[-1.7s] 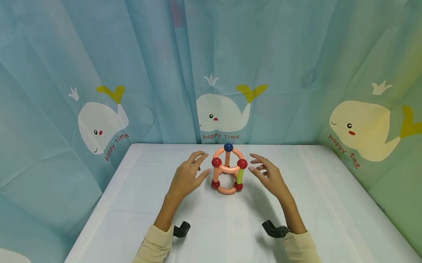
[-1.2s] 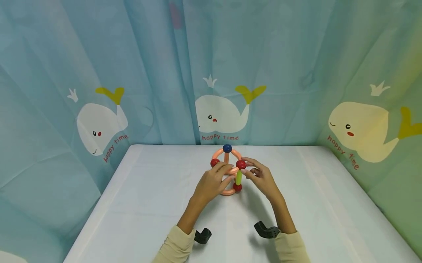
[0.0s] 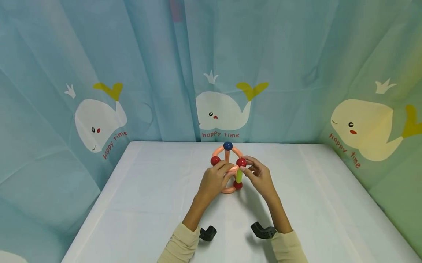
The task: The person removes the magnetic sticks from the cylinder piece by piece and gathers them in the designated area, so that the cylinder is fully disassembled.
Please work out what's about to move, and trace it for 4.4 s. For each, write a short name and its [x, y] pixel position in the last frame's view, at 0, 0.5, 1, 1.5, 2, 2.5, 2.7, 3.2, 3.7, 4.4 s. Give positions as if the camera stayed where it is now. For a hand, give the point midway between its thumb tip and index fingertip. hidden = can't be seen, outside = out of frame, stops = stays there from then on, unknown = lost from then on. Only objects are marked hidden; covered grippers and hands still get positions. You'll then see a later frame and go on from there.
curved peach magnetic stick: [231, 169] [231, 173] [229, 174] [226, 173] [222, 172] [222, 172] [222, 172] [222, 173] [224, 174] [235, 175]
red magnetic ball: [216, 161] [216, 161] [216, 161] [216, 161] [216, 161] [216, 161] [216, 161] [217, 162] [219, 164] [227, 168]
straight peach magnetic stick: [215, 174] [215, 174] [215, 174] [215, 174] [215, 174] [215, 174] [215, 174] [215, 173] [217, 177] [226, 182]
left hand: [243, 171] [242, 174] [241, 174] [238, 168] [226, 159] [225, 159] [222, 159] [223, 160] [225, 163] [236, 170]
right hand: [250, 163] [249, 163] [249, 163] [249, 163] [249, 163] [257, 162] [256, 173] [244, 183] [243, 183] [247, 176]

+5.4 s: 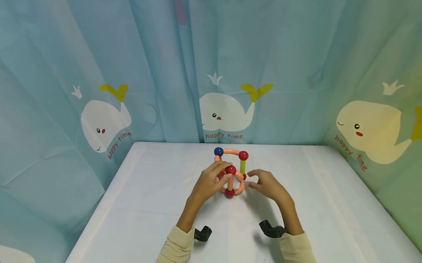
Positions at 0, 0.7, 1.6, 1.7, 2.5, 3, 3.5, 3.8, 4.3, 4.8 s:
curved peach magnetic stick: [239, 176] [239, 176] [240, 176] [240, 176] [243, 179] [258, 182] [265, 187] stops
right hand: [255, 180] [245, 176] [243, 176] [243, 176] [246, 177] [261, 174] [271, 179] stops

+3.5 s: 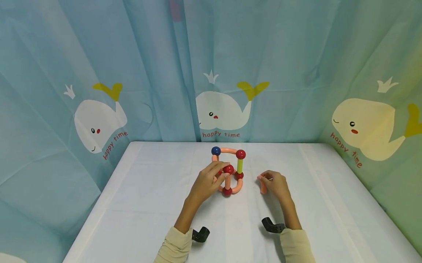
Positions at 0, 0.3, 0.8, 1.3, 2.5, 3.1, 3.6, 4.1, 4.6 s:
right hand: [269, 178] [269, 178] [270, 177] [270, 176] [250, 171] [247, 178] stops

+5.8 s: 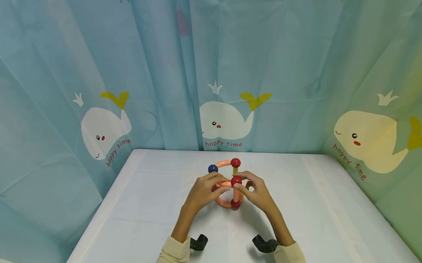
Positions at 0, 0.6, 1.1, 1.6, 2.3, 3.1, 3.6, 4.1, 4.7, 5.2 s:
red magnetic ball: [236, 181] [236, 181] [236, 181] [236, 181] [236, 181] [238, 181] [238, 181] [241, 179] [242, 179] [252, 173]
left hand: [236, 186] [237, 187] [237, 188] [236, 188] [238, 189] [246, 194] stops
right hand: [243, 180] [242, 182] [244, 181] [244, 181] [243, 182] [244, 183] [244, 183] [246, 180] [247, 179] [258, 172]

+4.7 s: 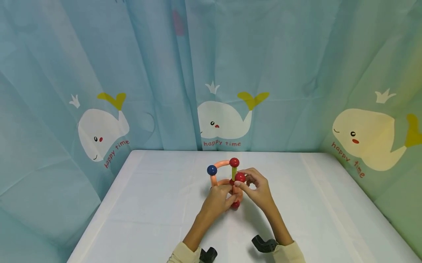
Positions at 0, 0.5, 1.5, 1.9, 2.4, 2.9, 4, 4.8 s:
red magnetic ball: [241, 178] [250, 172] [252, 158] [250, 156] stops
right hand: [246, 178] [256, 171] [261, 158] [258, 156] [256, 156] [257, 156] [265, 147] [247, 180]

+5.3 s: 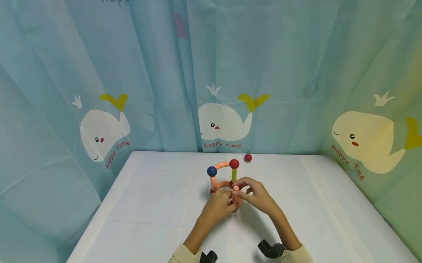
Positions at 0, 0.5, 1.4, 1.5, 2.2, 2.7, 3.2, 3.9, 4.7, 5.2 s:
straight peach magnetic stick: [235, 195] [237, 194] [245, 193] [245, 193] [245, 192] [246, 190] [246, 190] [249, 188] [273, 181] [295, 190]
right hand: [242, 190] [244, 192] [249, 196] [249, 196] [249, 195] [250, 194] [251, 192] [253, 190] [280, 180] [304, 189]

